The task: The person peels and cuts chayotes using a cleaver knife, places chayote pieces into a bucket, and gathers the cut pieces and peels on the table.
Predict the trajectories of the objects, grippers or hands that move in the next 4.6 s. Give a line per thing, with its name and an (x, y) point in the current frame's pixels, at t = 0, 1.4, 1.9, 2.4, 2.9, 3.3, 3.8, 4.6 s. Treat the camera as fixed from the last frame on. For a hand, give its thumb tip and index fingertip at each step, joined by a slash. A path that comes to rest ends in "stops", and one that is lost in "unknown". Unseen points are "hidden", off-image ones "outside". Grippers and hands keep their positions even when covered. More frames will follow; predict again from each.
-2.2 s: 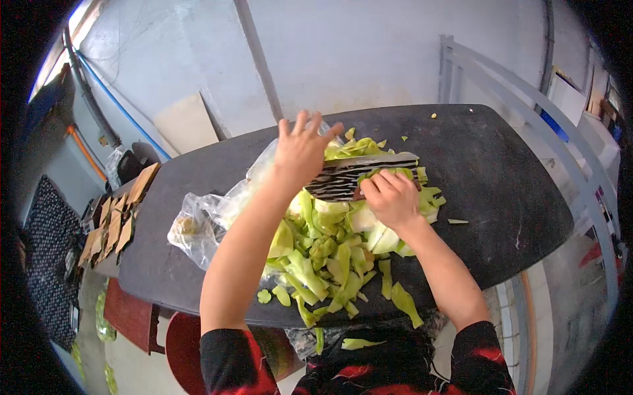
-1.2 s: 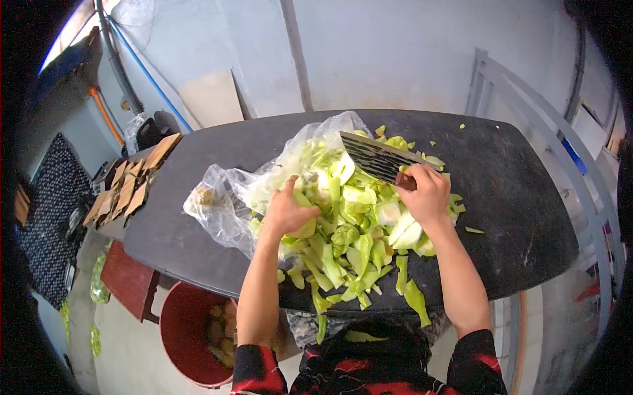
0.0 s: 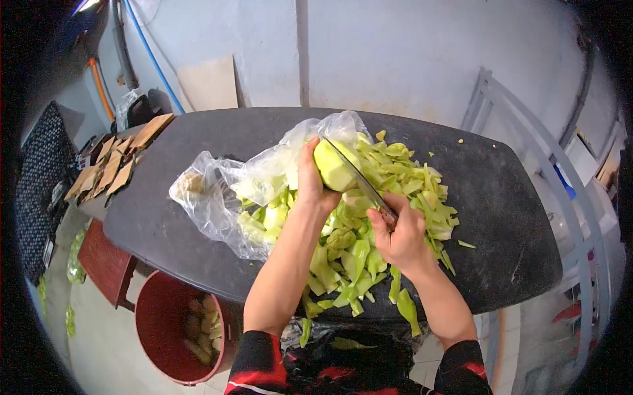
cleaver with black-striped blade and wooden handle: (363, 183) (375, 171) (407, 154) (403, 157) (397, 163) (403, 161) (404, 160) (396, 149)
peeled pale green chayote: (336, 165) (341, 173) (361, 172) (362, 174) (362, 186) (368, 176) (372, 179) (376, 176)
left hand: (311, 139)/(337, 142) (315, 146)/(322, 142) (346, 168)/(352, 148) (349, 176)/(352, 148) (353, 187)/(352, 155) (353, 177)/(353, 149) (358, 177)/(358, 154) (362, 175)/(364, 157)
right hand: (366, 211)/(383, 201) (375, 203)/(383, 200) (411, 183)/(411, 214) (401, 192)/(397, 225) (406, 196)/(403, 226) (399, 201)/(392, 223) (397, 202)/(391, 217) (400, 195)/(396, 221)

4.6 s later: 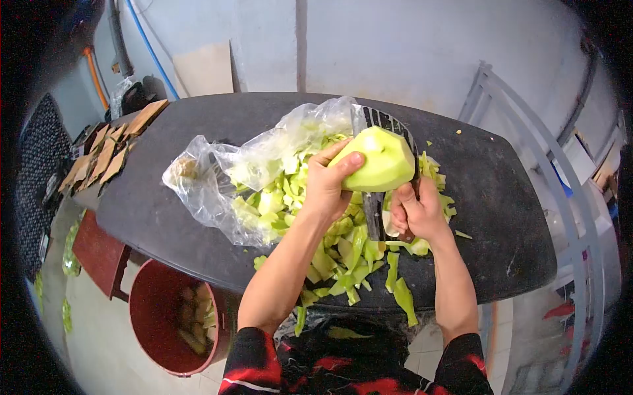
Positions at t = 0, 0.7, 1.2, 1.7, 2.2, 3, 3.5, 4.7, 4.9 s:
cleaver with black-striped blade and wooden handle: (398, 133) (368, 134) (362, 209) (359, 215) (358, 225) (343, 214) (324, 193) (373, 172) (369, 178)
peeled pale green chayote: (377, 160) (371, 171) (370, 163) (370, 161) (359, 170) (353, 165) (329, 147) (316, 146) (312, 146)
peeled chayote half: hidden hidden hidden hidden hidden hidden (254, 144) (267, 190) (267, 190)
left hand: (362, 158)/(363, 141) (355, 157)/(365, 155) (346, 146)/(362, 142) (337, 145)/(358, 143) (345, 153)/(366, 146) (324, 137)/(358, 144) (229, 141)/(250, 122) (287, 140)/(311, 127) (283, 136)/(308, 124)
right hand: (402, 180)/(395, 208) (398, 186)/(399, 215) (391, 183)/(391, 217) (391, 180)/(389, 217) (384, 185)/(384, 215) (375, 174)/(367, 200) (339, 152)/(343, 170) (399, 172)/(386, 195) (393, 176)/(386, 193)

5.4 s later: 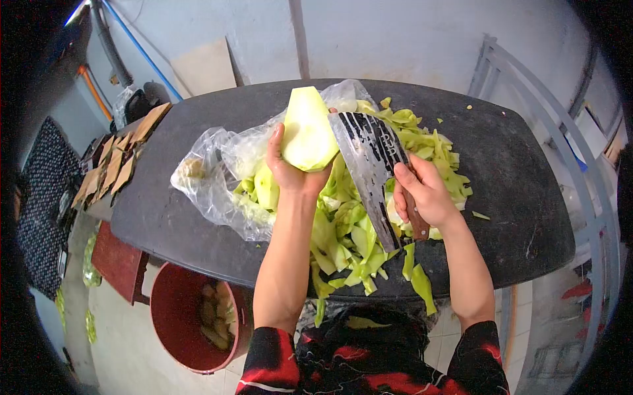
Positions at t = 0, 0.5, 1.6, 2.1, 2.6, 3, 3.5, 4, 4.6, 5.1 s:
cleaver with black-striped blade and wooden handle: (374, 166) (371, 163) (378, 159) (378, 158) (378, 159) (385, 152) (385, 153) (386, 150) (321, 176) (321, 182)
peeled pale green chayote: (309, 130) (313, 132) (318, 132) (328, 134) (323, 133) (341, 139) (341, 144) (344, 144) (292, 132) (287, 135)
left hand: (273, 125)/(304, 106) (281, 130)/(308, 109) (288, 133)/(308, 115) (296, 124)/(324, 112) (288, 126)/(315, 111) (310, 130)/(336, 116) (311, 126)/(337, 120) (320, 127)/(344, 120) (253, 144)/(286, 110) (254, 147)/(266, 115)
right hand: (398, 163)/(398, 178) (390, 170)/(397, 183) (392, 168)/(398, 180) (394, 166)/(397, 177) (392, 169)/(395, 178) (397, 163)/(401, 177) (394, 164)/(398, 177) (392, 162)/(396, 177) (357, 213)/(361, 199) (358, 220)/(360, 203)

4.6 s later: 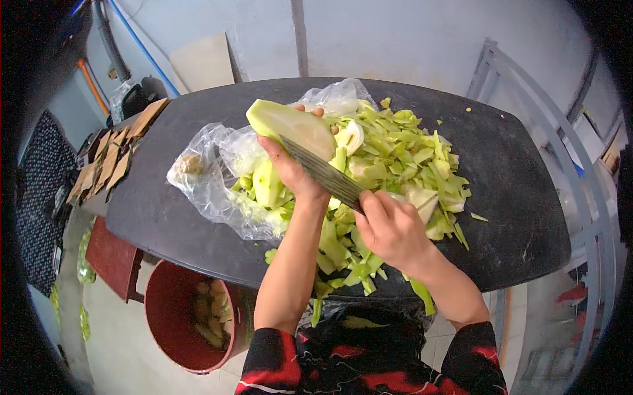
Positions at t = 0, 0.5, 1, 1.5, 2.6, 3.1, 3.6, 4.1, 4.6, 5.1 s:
cleaver with black-striped blade and wooden handle: (324, 175) (323, 181) (323, 171) (320, 162) (382, 140) (385, 137) (321, 150) (343, 165) (372, 165) (371, 161)
peeled pale green chayote: (295, 129) (290, 132) (303, 132) (314, 132) (329, 133) (317, 132) (303, 126) (293, 130) (307, 134) (320, 139)
left hand: (256, 140)/(289, 107) (256, 144)/(269, 111) (269, 142)/(288, 111) (280, 140)/(303, 113) (315, 124)/(327, 112) (297, 120)/(324, 109) (302, 137)/(290, 106) (281, 134)/(281, 103) (274, 133)/(312, 91) (289, 134)/(327, 102)
right hand: (360, 212)/(364, 199) (361, 220)/(363, 203) (359, 207)/(362, 198) (356, 201)/(358, 188) (388, 152)/(398, 158) (389, 154)/(400, 158) (352, 197)/(356, 188) (362, 202)/(370, 196) (390, 183)/(387, 180) (392, 180)/(389, 176)

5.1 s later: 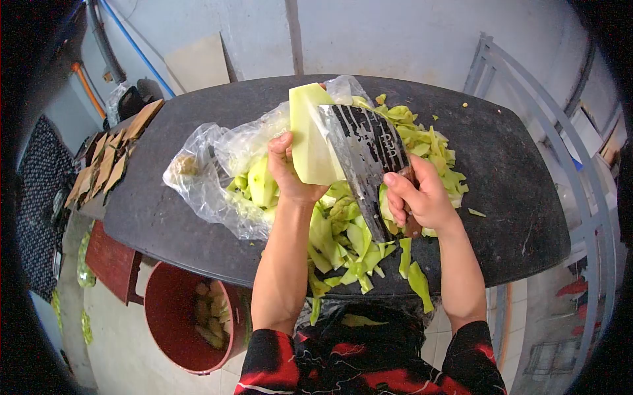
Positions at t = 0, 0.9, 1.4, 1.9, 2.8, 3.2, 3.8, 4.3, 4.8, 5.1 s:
cleaver with black-striped blade and wooden handle: (364, 158) (377, 148) (378, 146) (401, 127) (395, 128) (397, 135) (396, 134) (404, 130) (408, 135) (399, 135)
peeled pale green chayote: (314, 136) (334, 136) (334, 134) (263, 154) (221, 264) (215, 287) stops
left hand: (281, 132)/(319, 98) (326, 132)/(342, 109) (336, 116)/(328, 103) (235, 144)/(252, 131) (200, 305)/(204, 306) (169, 280)/(166, 275) (163, 319)/(161, 317) (233, 205)/(223, 181) (282, 167)/(270, 156) (274, 155)/(268, 149)
right hand: (386, 176)/(383, 173) (392, 164)/(394, 169) (395, 157)/(397, 163) (403, 156)/(412, 163) (405, 154)/(416, 159) (407, 155)/(411, 163) (407, 152)/(412, 158) (416, 150)/(419, 154) (419, 159)/(424, 163) (412, 160)/(417, 163)

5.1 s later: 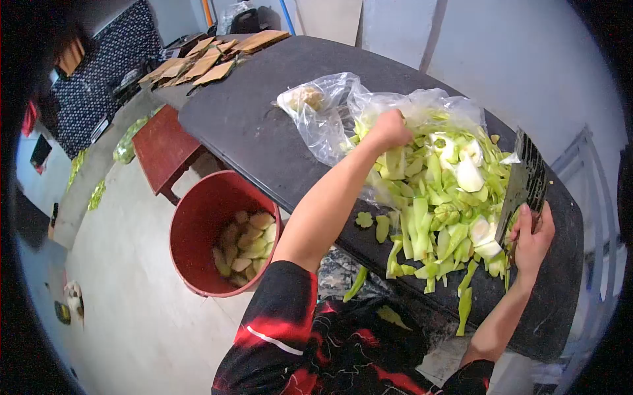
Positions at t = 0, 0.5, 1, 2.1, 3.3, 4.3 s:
cleaver with black-striped blade and wooden handle: (524, 180) (515, 176) (494, 186) (486, 190) (496, 181) (434, 171)
peeled chayote half: (393, 158) (452, 128) (451, 130) (459, 133) (472, 164) (418, 117)
left hand: (407, 136)/(401, 127) (417, 104)/(443, 105) (425, 114)/(449, 109) (443, 118)/(465, 109) (462, 134)/(476, 136) (386, 111)/(406, 96)
right hand: (525, 203)/(524, 208) (514, 201)/(513, 200) (510, 204)/(501, 214) (496, 203)/(493, 217) (503, 190)/(499, 207) (451, 214)/(456, 205)

